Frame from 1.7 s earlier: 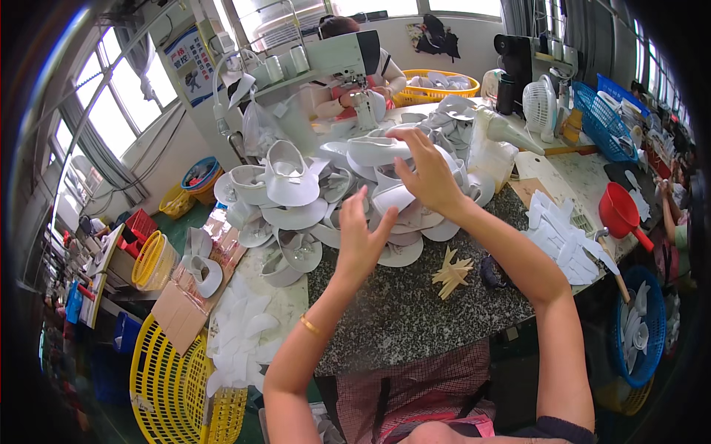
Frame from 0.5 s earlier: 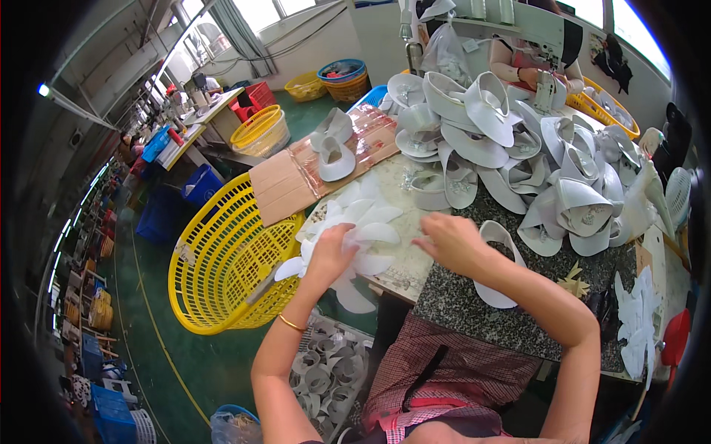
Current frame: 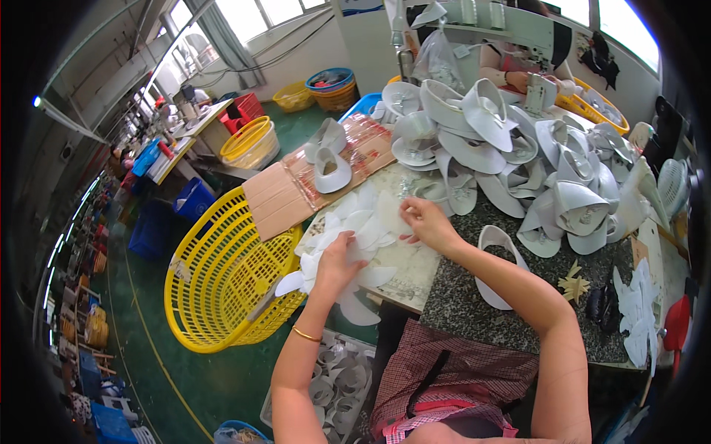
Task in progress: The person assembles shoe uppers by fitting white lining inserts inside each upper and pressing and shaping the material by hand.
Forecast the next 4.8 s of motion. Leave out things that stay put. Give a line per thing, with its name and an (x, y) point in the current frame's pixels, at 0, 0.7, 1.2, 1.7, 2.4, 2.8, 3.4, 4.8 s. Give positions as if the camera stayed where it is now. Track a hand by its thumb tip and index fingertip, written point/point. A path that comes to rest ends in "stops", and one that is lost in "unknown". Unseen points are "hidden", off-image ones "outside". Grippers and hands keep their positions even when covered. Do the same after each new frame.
white shoe upper: (500, 266) (496, 288) (490, 296) stops
white crescent toe insert: (390, 214) (552, 285) (489, 328) (490, 329) (489, 330) hidden hidden hidden
left hand: (364, 264)/(351, 233) (483, 336)/(499, 323) (478, 326)/(471, 326) (479, 328)/(469, 329) (469, 323)/(467, 313) (483, 335)/(491, 333) (485, 336)/(485, 336) (481, 336)/(483, 335)
right hand: (404, 211)/(405, 212) (570, 288)/(572, 275) (509, 332)/(513, 318) (509, 332)/(512, 319) (508, 331)/(511, 320) (515, 328)/(515, 321) (505, 329)/(504, 324) (516, 329)/(516, 324)

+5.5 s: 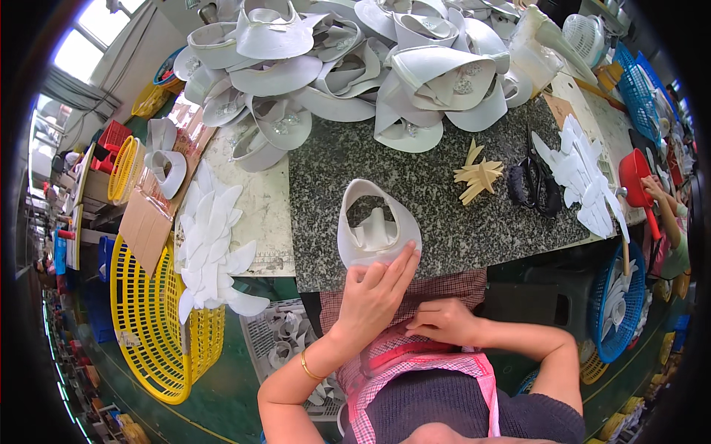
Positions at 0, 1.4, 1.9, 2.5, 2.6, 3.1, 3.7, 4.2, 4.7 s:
white shoe upper: (379, 228) (349, 214) (379, 221) (384, 221) (385, 223) (385, 224) (380, 228) (380, 231) (376, 235)
tan padding strip: hidden hidden (490, 189) (450, 282) (420, 289) (398, 281) (385, 277) (388, 274) (393, 283)
left hand: (394, 285)/(412, 252) (387, 275)/(357, 241) (356, 241)/(371, 225) (382, 255)/(370, 215) (384, 262)/(373, 220) (385, 274)/(375, 236) (375, 272)/(366, 239) (375, 274)/(360, 247) (403, 279)/(371, 247)
right hand: (410, 335)/(413, 329) (376, 258)/(363, 224) (481, 186)/(490, 175) (435, 263)/(430, 242) (414, 266)/(418, 249) (401, 269)/(407, 255) (414, 271)/(417, 262) (406, 258)/(405, 241) (405, 279)/(408, 263)

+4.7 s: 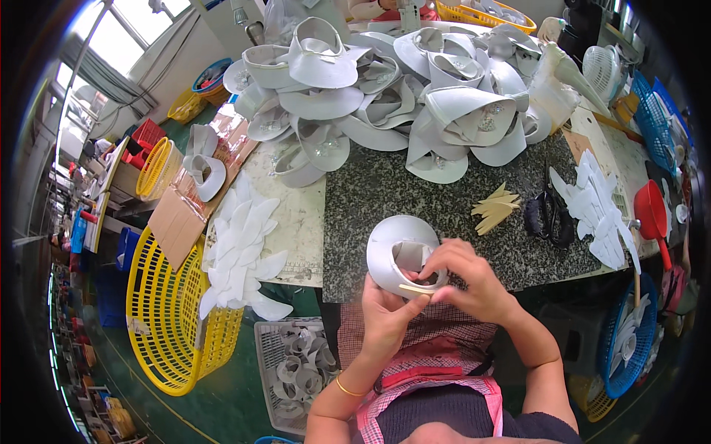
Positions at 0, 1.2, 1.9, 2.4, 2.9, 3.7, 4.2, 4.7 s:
white shoe upper: (402, 254) (403, 254) (402, 231) stops
tan padding strip: (416, 290) (410, 296) (399, 274) (418, 274) (418, 274) (418, 274) (418, 274) (394, 279)
long white heel insert: hidden hidden hidden hidden hidden (620, 220) (441, 326) (426, 251)
left hand: (423, 296)/(397, 265) (400, 294)/(395, 281) (371, 276)/(383, 261) (462, 307)/(481, 276) (554, 290)/(574, 250) (593, 278)/(601, 223) (444, 340)/(443, 336) (381, 285)/(390, 266)
right hand: (425, 294)/(429, 280) (418, 310)/(425, 295) (407, 289)/(399, 271) (596, 180)/(603, 183) (602, 179)/(598, 186) (644, 218)/(635, 205) (475, 320)/(460, 312) (435, 251)/(428, 246)

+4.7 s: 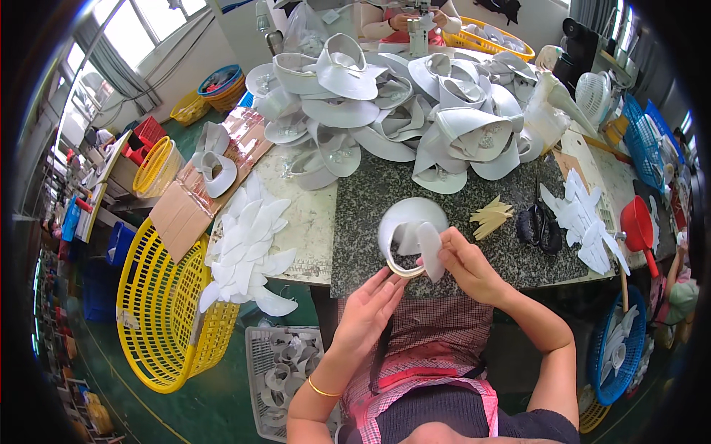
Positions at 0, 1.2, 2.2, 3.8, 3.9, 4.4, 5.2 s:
white shoe upper: (409, 231) (387, 242) (395, 233) (372, 230) (371, 230) (393, 254) (395, 272)
tan padding strip: (404, 271) (409, 241) (425, 223) (388, 221) (388, 222) (412, 245) (424, 303)
long white heel insert: (430, 251) (471, 235) (398, 248) (366, 244) (366, 244) (378, 246) (409, 274)
left hand: (387, 282)/(394, 267) (391, 257)/(387, 233) (406, 259)/(395, 228) (364, 243)/(357, 225) (365, 243)/(358, 226) (396, 264)/(387, 241) (413, 314)/(418, 296)
right hand: (439, 251)/(432, 247) (475, 238)/(467, 233) (422, 254)/(452, 221) (405, 247)/(417, 226) (405, 247)/(418, 223) (402, 280)/(414, 272) (427, 288)/(432, 274)

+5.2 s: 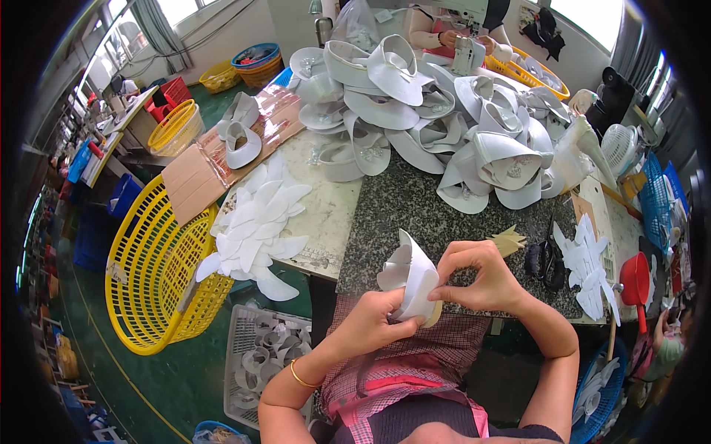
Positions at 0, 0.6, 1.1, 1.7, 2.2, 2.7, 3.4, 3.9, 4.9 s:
white shoe upper: (404, 277) (403, 269) (410, 290) (420, 322) (416, 322) (410, 289) (412, 253) (410, 253) (415, 246)
tan padding strip: (434, 312) (428, 327) (423, 339) (415, 362) (418, 346) (417, 312) (424, 250) (418, 256) (408, 265)
long white heel insert: (419, 282) (412, 305) (415, 318) (422, 338) (414, 316) (425, 280) hidden hidden hidden
left hand: (415, 322)/(423, 305) (404, 328)/(403, 312) (413, 337)/(411, 323) (412, 343)/(410, 336) (409, 322)/(400, 295) (395, 270)/(388, 262) (397, 244)/(397, 232) (416, 235)/(409, 219) (387, 293)/(395, 284)
right hand: (434, 299)/(442, 286) (443, 307)/(432, 288) (430, 338)/(426, 320) (434, 345)/(428, 335) (434, 317)/(419, 327) (448, 301)/(430, 287) (439, 237)/(441, 235) (422, 243)/(430, 243) (430, 284)/(423, 275)

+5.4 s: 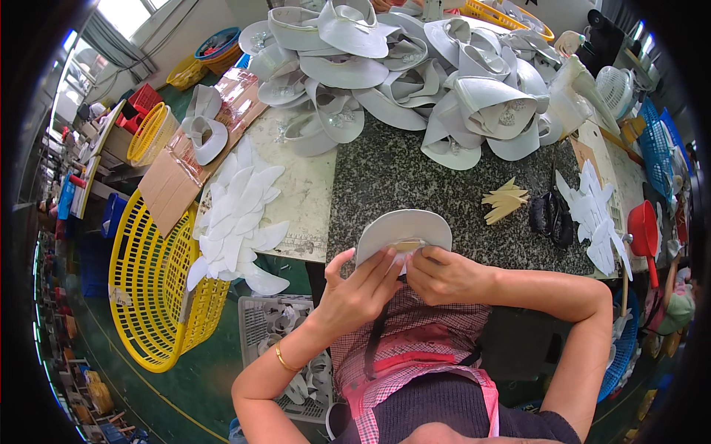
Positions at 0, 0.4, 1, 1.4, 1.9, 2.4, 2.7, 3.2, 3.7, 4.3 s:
white shoe upper: (404, 239) (385, 209) (363, 227) (376, 241) (390, 249) (376, 252) (375, 258) (379, 250) (386, 256) (382, 263)
left hand: (389, 280)/(394, 264) (374, 236)/(376, 230) (376, 249)/(373, 231) (378, 279)/(376, 250) (389, 294)/(386, 269) (369, 282)/(367, 251) (341, 276)/(353, 247) (365, 285)/(364, 252) (380, 293)/(380, 264) (385, 305)/(386, 282)
right hand: (425, 277)/(426, 272) (442, 196)/(437, 179) (399, 241)/(394, 229) (430, 199)/(422, 210) (447, 181)/(447, 182) (396, 248)/(392, 237) (398, 260)/(392, 253) (415, 247)/(412, 247) (412, 252)/(421, 243) (399, 307)/(407, 289)

